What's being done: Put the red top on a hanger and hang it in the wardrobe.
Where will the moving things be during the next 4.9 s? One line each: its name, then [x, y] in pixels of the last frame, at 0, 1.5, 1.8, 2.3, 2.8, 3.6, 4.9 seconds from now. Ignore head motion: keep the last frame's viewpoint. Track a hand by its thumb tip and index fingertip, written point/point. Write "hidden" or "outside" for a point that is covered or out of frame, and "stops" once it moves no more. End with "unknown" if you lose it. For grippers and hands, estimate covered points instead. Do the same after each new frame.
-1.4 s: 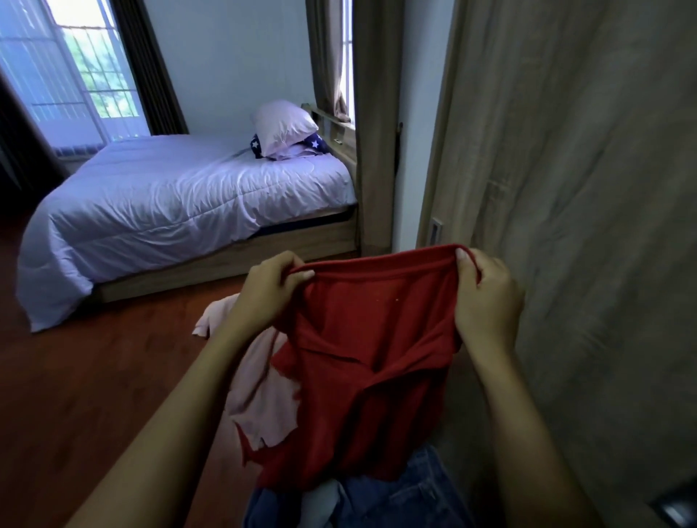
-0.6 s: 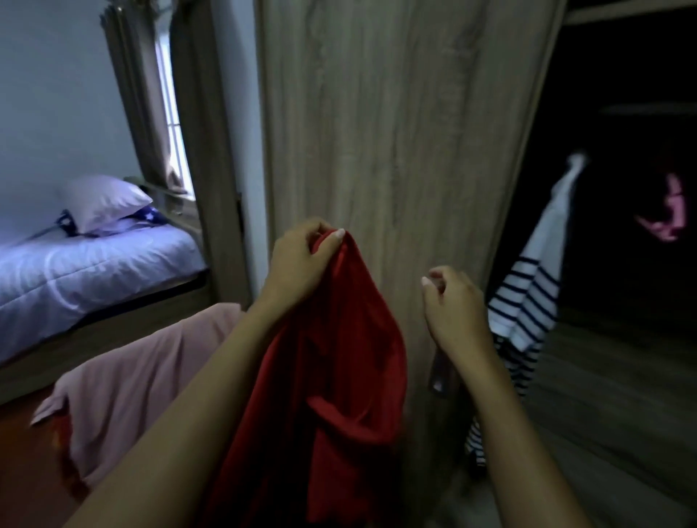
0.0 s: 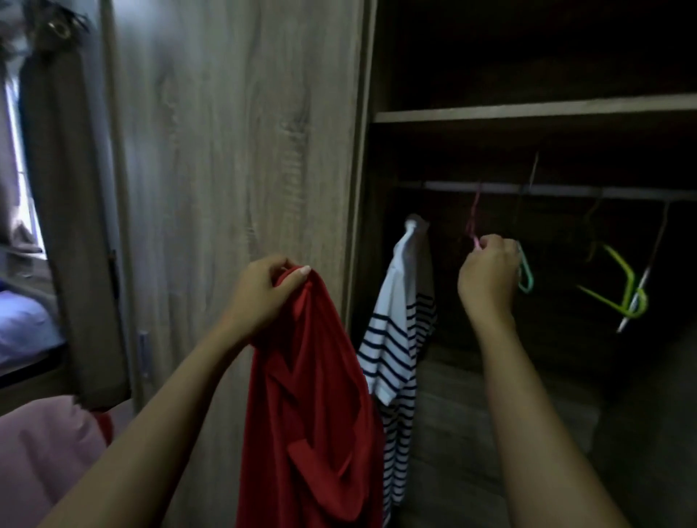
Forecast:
red polo shirt: [310, 425] [268, 451] [207, 513] outside outside outside outside
pink plastic hanger: [474, 226] [452, 261] [348, 333] [249, 474] [254, 467] [238, 440] [146, 496]
left hand: [306, 269]/[302, 279] [269, 266]/[259, 276] [214, 307]/[208, 315] [127, 393]/[118, 402] [158, 399]/[147, 406] [190, 400]/[178, 395] [35, 524]/[37, 509]
right hand: [483, 244]/[489, 236] [432, 331]/[426, 322] [376, 412]/[364, 406] [328, 516]/[312, 520] [332, 490]/[326, 485] [315, 457]/[306, 450] [260, 520]/outside

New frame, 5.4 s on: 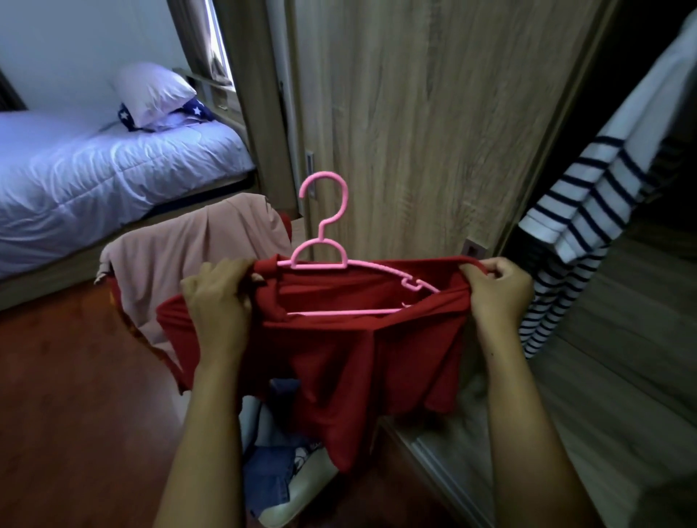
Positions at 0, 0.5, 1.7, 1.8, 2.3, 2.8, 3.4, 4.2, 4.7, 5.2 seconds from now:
red polo shirt: [343, 359] [329, 358] [347, 362] [350, 362] [353, 360] [444, 412] outside [679, 306] outside outside
pink plastic hanger: [321, 274] [319, 253] [347, 253] [355, 249] [357, 243] [476, 307] [689, 404] outside outside outside
left hand: [244, 286]/[252, 266] [243, 259]/[247, 250] [235, 237]/[249, 239] [244, 238]/[257, 234] [265, 232]/[266, 234] [395, 287]/[396, 286] [498, 296]/[501, 280] [601, 8]/outside outside outside
right hand: [465, 265]/[471, 273] [459, 235]/[454, 243] [438, 258]/[432, 257] [442, 258]/[437, 257] [440, 271]/[439, 264] [568, 381]/[558, 366] outside outside outside outside

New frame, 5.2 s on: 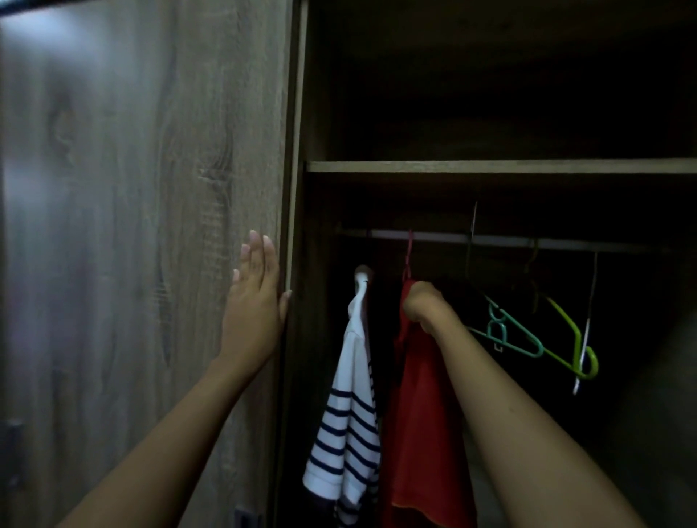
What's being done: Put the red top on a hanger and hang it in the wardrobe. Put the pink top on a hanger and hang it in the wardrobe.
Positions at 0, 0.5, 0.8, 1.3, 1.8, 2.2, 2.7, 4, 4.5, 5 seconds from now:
red polo shirt: [427, 425] [383, 483] [405, 445] stops
left hand: [287, 294]/[264, 241] [224, 314]/[211, 266] outside outside outside outside unknown
right hand: [409, 310]/[415, 301] [352, 308]/[364, 287] [145, 405]/[155, 394] outside outside outside outside outside outside outside

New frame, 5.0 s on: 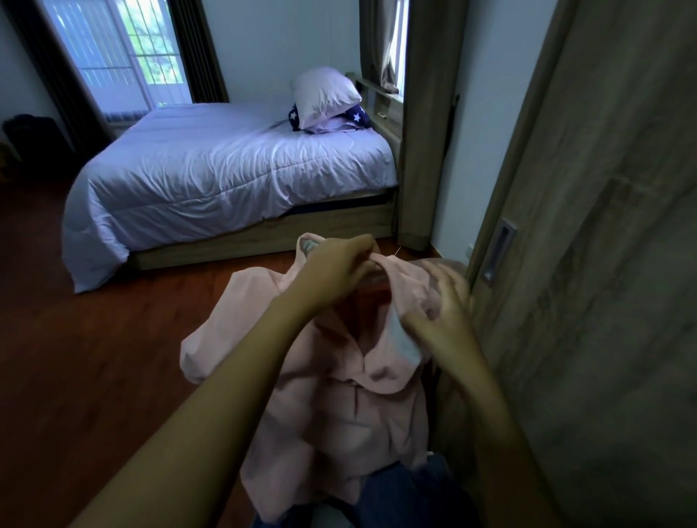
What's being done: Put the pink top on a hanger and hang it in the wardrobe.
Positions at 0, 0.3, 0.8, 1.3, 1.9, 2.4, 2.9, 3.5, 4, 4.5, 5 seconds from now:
pink polo shirt: [332, 392] [332, 398] [303, 454] outside hidden hidden hidden hidden hidden hidden hidden
left hand: [375, 260]/[371, 260] [373, 262]/[364, 261] [300, 219]/[278, 246] [295, 342]/[240, 335] unknown
right hand: [400, 308]/[422, 259] [392, 280]/[404, 288] [432, 214]/[440, 250] outside unknown

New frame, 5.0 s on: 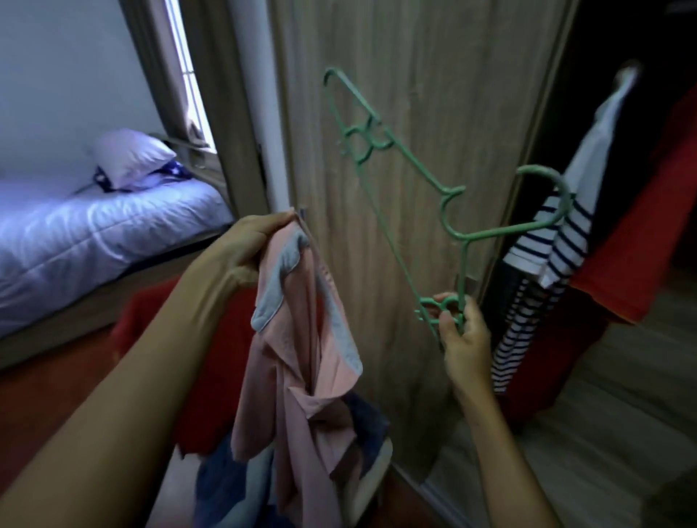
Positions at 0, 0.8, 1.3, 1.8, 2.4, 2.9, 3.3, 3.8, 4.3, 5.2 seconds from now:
pink polo shirt: [303, 376] [272, 411] [274, 395] [273, 401] [284, 367] [290, 370] [271, 371] [249, 374] [281, 363] [281, 365]
green plastic hanger: [425, 218] [339, 330] [321, 310] [323, 298] [312, 288] [327, 280] [310, 260] [292, 252] [271, 268] [273, 257]
left hand: [300, 216]/[309, 236] [247, 260]/[246, 270] [259, 234]/[262, 247] [233, 290]/[212, 270] [280, 245]/[281, 253] [265, 262]/[257, 249] [244, 250]/[243, 255] [218, 248]/[222, 253] [193, 279]/[202, 268] [197, 265]/[210, 258]
right hand: [439, 309]/[435, 301] [399, 340]/[399, 349] [377, 320]/[376, 331] [375, 314]/[372, 325] [350, 302]/[348, 314] [361, 297]/[358, 305] [375, 268]/[387, 256] [312, 347]/[318, 332] [379, 271]/[381, 257] [355, 268]/[346, 257]

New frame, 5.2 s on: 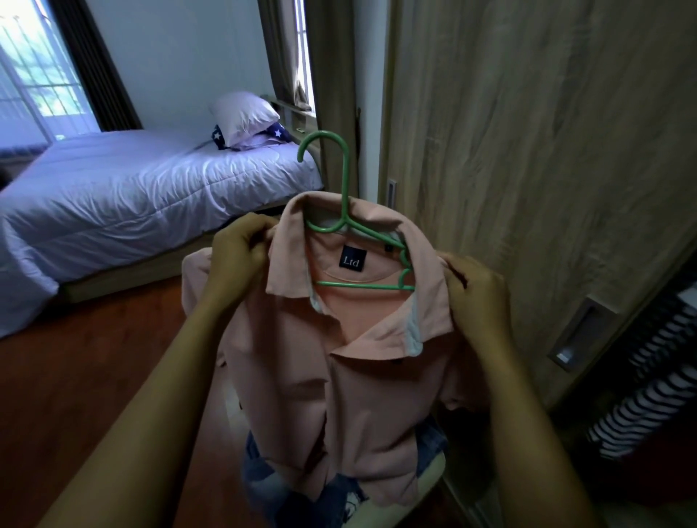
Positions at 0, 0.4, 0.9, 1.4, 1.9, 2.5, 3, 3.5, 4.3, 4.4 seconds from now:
pink polo shirt: [338, 365] [346, 364] [351, 377] [347, 375] [360, 393] [367, 399] [354, 418] [350, 405] [357, 363] [357, 356]
green plastic hanger: [348, 240] [366, 253] [371, 260] [367, 255] [372, 270] [382, 286] [382, 311] [365, 288] [358, 204] [356, 202]
left hand: [268, 236]/[282, 230] [299, 245]/[310, 245] [284, 257]/[289, 258] [276, 249]/[283, 252] [331, 268]/[334, 249] [304, 275]/[308, 298] [294, 310]/[301, 310] [276, 297]/[286, 298] [281, 213]/[280, 202] [288, 189]/[291, 214]
right hand: [446, 268]/[436, 252] [404, 261]/[394, 267] [428, 260]/[415, 269] [424, 269]/[415, 268] [420, 286]/[420, 286] [431, 293]/[430, 294] [407, 284]/[397, 297] [427, 288]/[435, 295] [450, 223]/[446, 229] [450, 220]/[446, 228]

